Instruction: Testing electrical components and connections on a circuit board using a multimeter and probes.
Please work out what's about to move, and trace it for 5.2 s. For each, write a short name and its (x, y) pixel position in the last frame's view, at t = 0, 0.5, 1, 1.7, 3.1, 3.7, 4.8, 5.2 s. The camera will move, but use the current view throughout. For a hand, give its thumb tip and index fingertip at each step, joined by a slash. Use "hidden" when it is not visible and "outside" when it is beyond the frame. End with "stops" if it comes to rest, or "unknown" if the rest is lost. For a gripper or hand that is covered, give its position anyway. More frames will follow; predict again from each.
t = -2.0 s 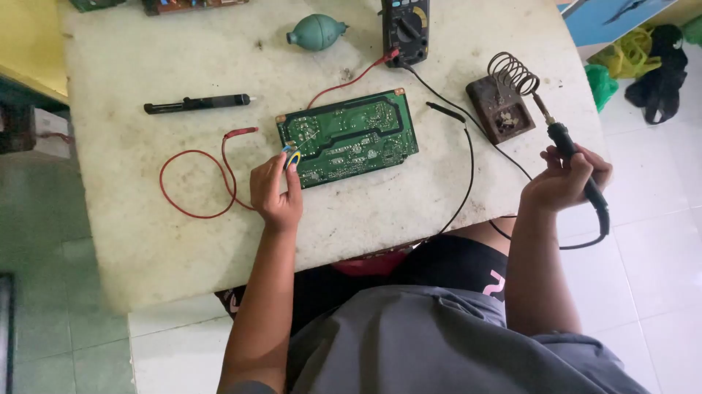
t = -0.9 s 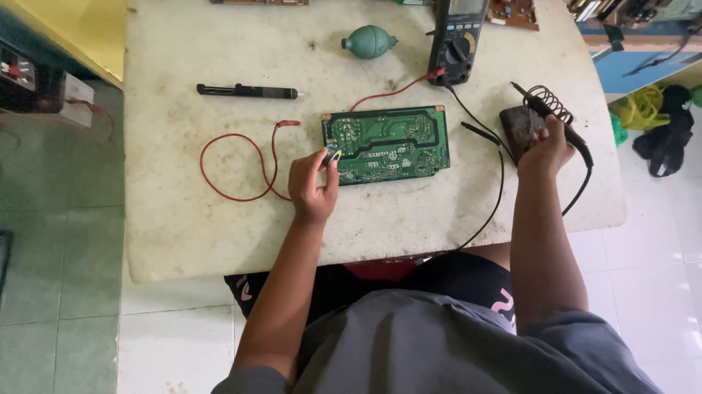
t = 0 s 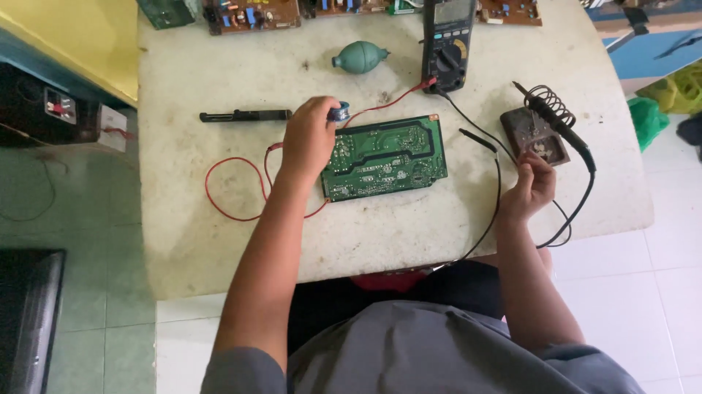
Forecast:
blue solder wire spool: (339, 112) (330, 101) (322, 93) stops
red multimeter probe: (275, 146) (275, 146) (275, 146) (275, 146) (313, 119) (314, 127) stops
black multimeter probe: (478, 140) (478, 140) (478, 140) (508, 130) (490, 180) (416, 147) (405, 157) (405, 156)
left hand: (330, 121)/(335, 108) (319, 93)/(320, 94) (223, 102)/(210, 102) (267, 164)/(272, 174) (326, 117)/(322, 111) (330, 126)/(327, 124) (336, 132)/(330, 132) (336, 131)/(331, 130)
right hand: (525, 164)/(526, 162) (521, 164)/(526, 163) (543, 193)/(538, 194) (531, 131)/(525, 129) (489, 176)/(492, 173) (404, 144)/(415, 147) (399, 152)/(405, 159) (397, 151)/(404, 158)

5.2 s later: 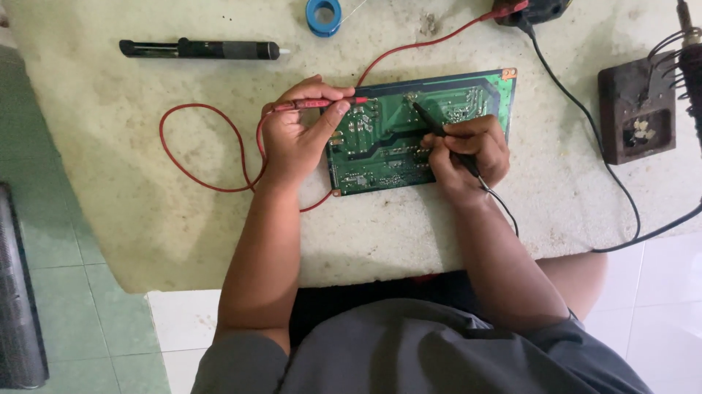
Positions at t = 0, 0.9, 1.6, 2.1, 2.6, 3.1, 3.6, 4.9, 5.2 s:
black multimeter probe: (450, 142) (448, 142) (444, 140) (436, 137) (437, 139) (437, 139) (437, 139) (449, 156) (449, 154)
right hand: (439, 133)/(448, 147) (443, 134)/(453, 151) (437, 132)/(449, 151) (432, 136)/(438, 145) (429, 136)/(436, 145) (430, 136)/(437, 144) (428, 135)/(436, 143) (443, 146)/(451, 161) (437, 143)/(446, 159)

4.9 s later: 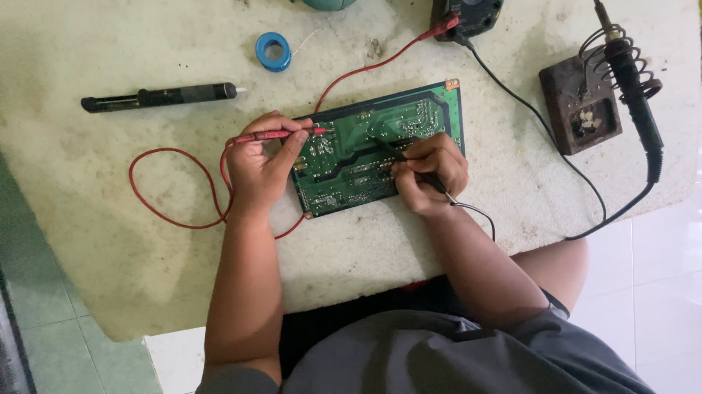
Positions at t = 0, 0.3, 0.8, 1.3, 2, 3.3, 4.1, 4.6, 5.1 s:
black multimeter probe: (410, 166) (409, 164) (406, 164) (405, 163) (406, 162) (486, 135) stops
right hand: (403, 158)/(413, 171) (397, 155)/(408, 170) (397, 158)/(407, 170) (396, 159)/(406, 170) (399, 157)/(407, 169) (475, 134)/(492, 140) (473, 133)/(489, 139) (474, 132)/(491, 140) (471, 136)/(483, 142)

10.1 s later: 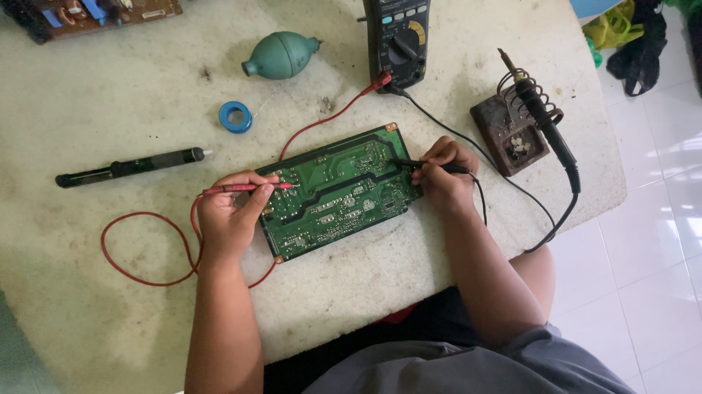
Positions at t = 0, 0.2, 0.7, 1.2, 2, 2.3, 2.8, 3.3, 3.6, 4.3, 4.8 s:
black multimeter probe: (432, 165) (432, 166) (439, 168) (421, 178) (418, 180) (419, 180) (417, 178) (417, 179) (418, 178) (376, 202) (371, 203)
right hand: (423, 165)/(435, 169) (424, 166)/(436, 170) (429, 166)/(444, 170) (409, 178)/(422, 182) (405, 179)/(417, 183) (403, 180)/(417, 183) (406, 176)/(417, 180) (406, 176)/(417, 180) (405, 179)/(416, 181) (365, 201)/(372, 205) (363, 202)/(369, 207)

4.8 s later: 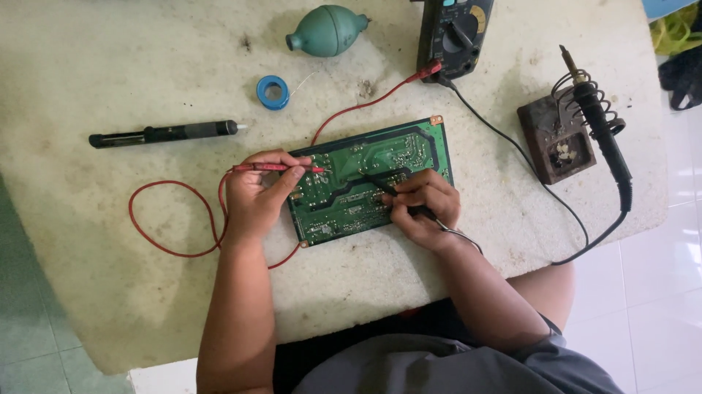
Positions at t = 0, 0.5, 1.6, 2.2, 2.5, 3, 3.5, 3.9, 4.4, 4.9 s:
red multimeter probe: (279, 167) (281, 168) (281, 167) (281, 167) (283, 167) (281, 167) (260, 160) (218, 166) (250, 221) (261, 210)
black multimeter probe: (403, 199) (403, 198) (402, 198) (405, 202) (391, 206) (390, 206) (385, 211) (457, 205) (403, 205) (368, 206)
black desoldering pump: (166, 135) (166, 135) (166, 135) (166, 135) (166, 135) (166, 135) (166, 135) (146, 159) (163, 137) (163, 137)
left hand: (308, 169)/(301, 165) (310, 168)/(304, 167) (308, 168)/(303, 167) (311, 167)/(304, 165) (310, 167)/(303, 165) (309, 168)/(302, 166) (280, 160)/(275, 157) (232, 160)/(213, 151) (273, 213)/(259, 216) (286, 201)/(272, 204)
right hand: (394, 197)/(400, 203) (395, 196)/(402, 200) (396, 196)/(401, 202) (397, 200)/(401, 206) (385, 205)/(388, 211) (384, 205)/(386, 212) (381, 214)/(387, 216) (474, 212)/(476, 207) (396, 205)/(412, 210) (360, 198)/(368, 211)

